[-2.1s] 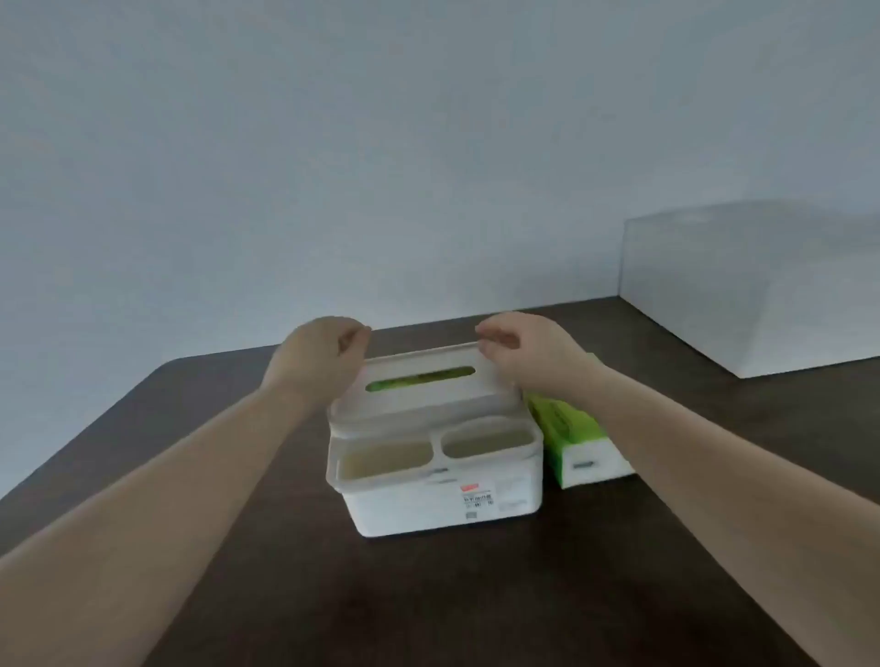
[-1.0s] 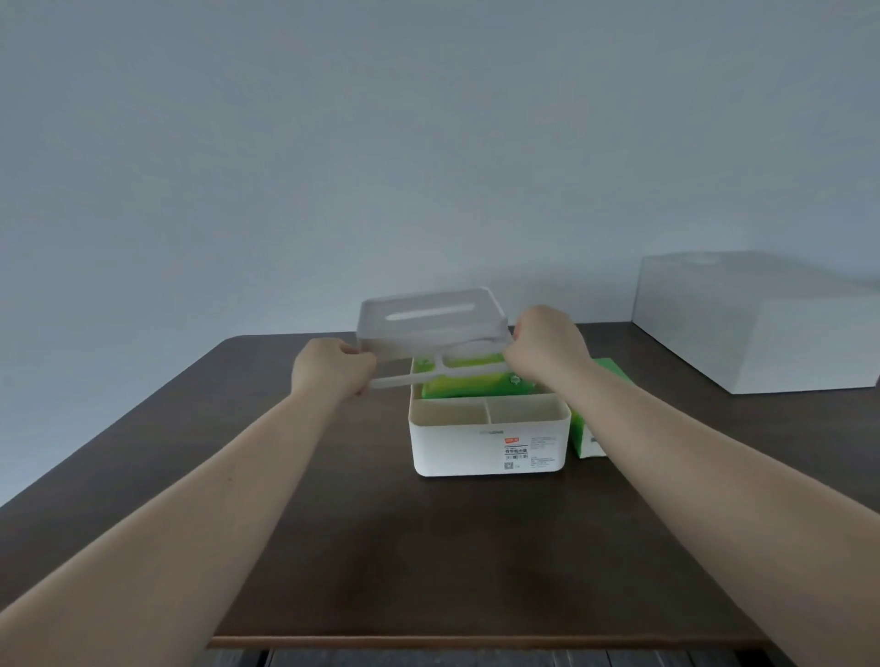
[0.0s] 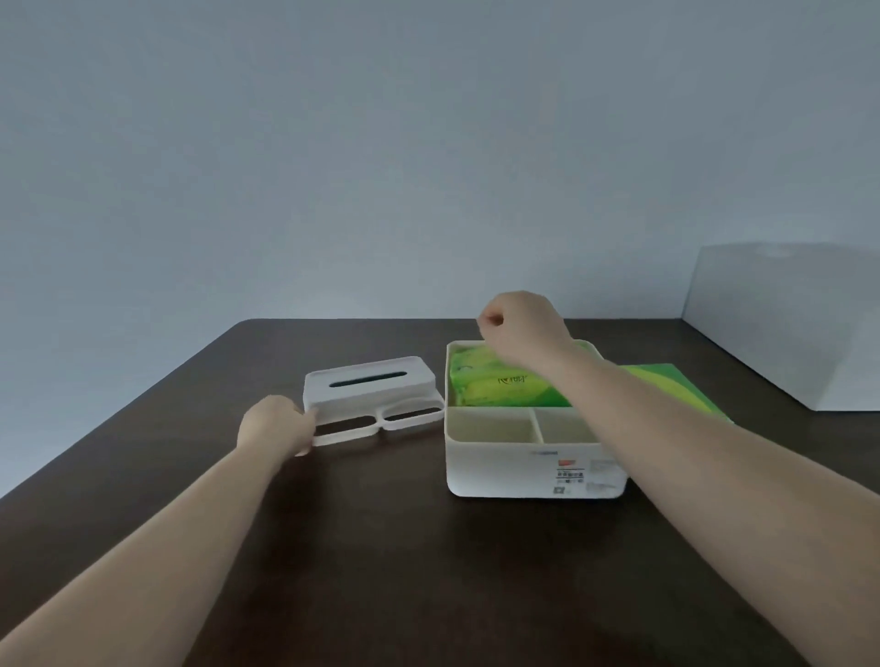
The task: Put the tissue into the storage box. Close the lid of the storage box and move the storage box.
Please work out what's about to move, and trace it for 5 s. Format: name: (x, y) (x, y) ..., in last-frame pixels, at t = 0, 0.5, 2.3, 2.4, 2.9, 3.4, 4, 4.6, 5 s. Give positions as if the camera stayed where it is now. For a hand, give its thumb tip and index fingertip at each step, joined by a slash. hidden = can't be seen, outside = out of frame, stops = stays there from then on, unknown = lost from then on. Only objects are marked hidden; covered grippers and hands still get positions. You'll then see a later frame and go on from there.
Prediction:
white slotted box lid: (371, 395) (407, 378) (407, 378) (407, 378) (407, 378) (394, 387) (383, 365) (438, 348) (584, 380)
green tissue pack: (670, 392) (670, 392) (649, 294) (629, 302) (579, 347) (593, 378) (647, 423) stops
left hand: (299, 412)/(296, 445) (418, 361)/(411, 390) (448, 307)/(448, 307) unknown
right hand: (499, 321)/(506, 335) (607, 349)/(593, 360) (617, 333)/(604, 269) (600, 347)/(572, 282) (559, 380)/(514, 318) (570, 380)/(519, 351) (572, 333)/(536, 331) (583, 334)/(563, 326) (601, 362)/(603, 381)

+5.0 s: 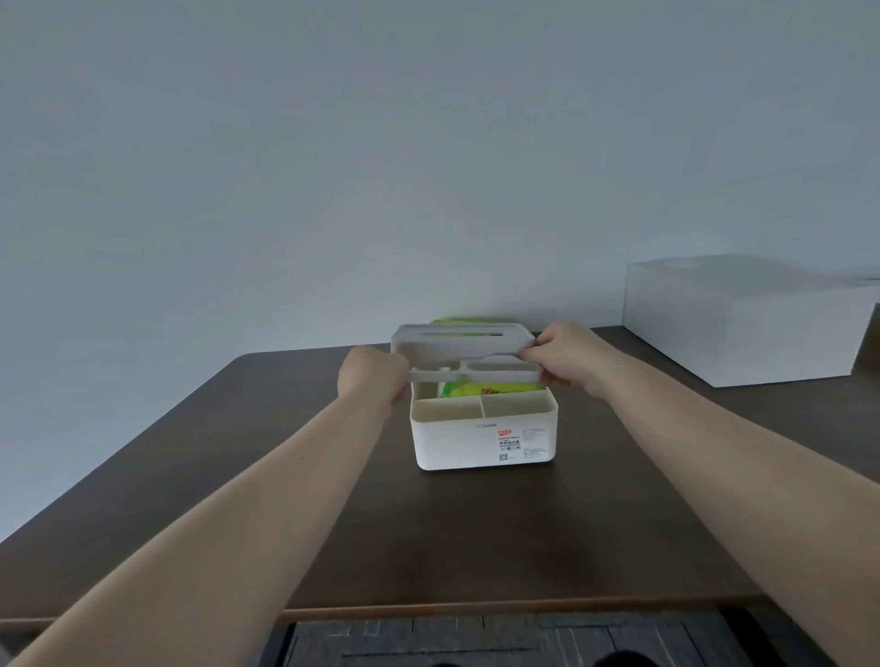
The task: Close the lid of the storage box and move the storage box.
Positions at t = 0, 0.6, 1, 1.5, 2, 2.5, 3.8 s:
white slotted box lid: (465, 345) (484, 361) (479, 363) (477, 363) (476, 366) (477, 362) (483, 369)
green tissue pack: (488, 389) (488, 389) (488, 389) (488, 389) (488, 389) (488, 389) (486, 357)
left hand: (386, 375)/(396, 376) (411, 355)/(400, 397) (413, 375)/(407, 399) (406, 366)/(406, 370) (416, 363)/(423, 351) (424, 363)/(426, 359) (443, 394)/(410, 420)
right hand: (521, 353)/(526, 368) (539, 358)/(558, 377) (540, 354)/(548, 363) (547, 350)/(549, 361) (535, 355)/(525, 355) (528, 353)/(532, 370) (519, 393)/(547, 364)

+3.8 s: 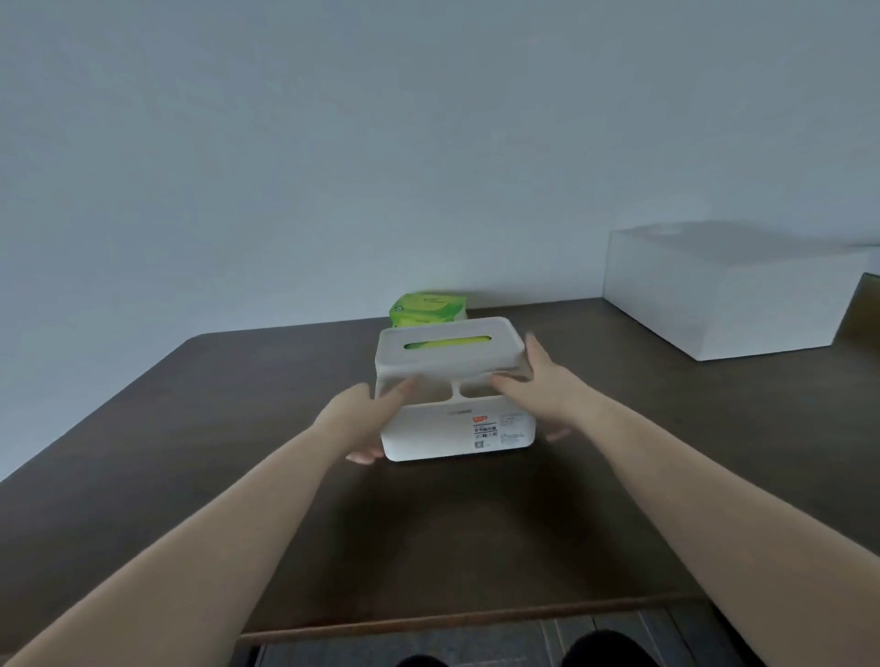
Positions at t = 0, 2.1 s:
white slotted box lid: (450, 353) (583, 267)
white storage box: (457, 410) (587, 297)
green tissue pack: (450, 342) (581, 259)
left hand: (411, 378)/(376, 405) (548, 282)/(553, 306)
right hand: (494, 375)/(526, 341) (636, 291)/(638, 296)

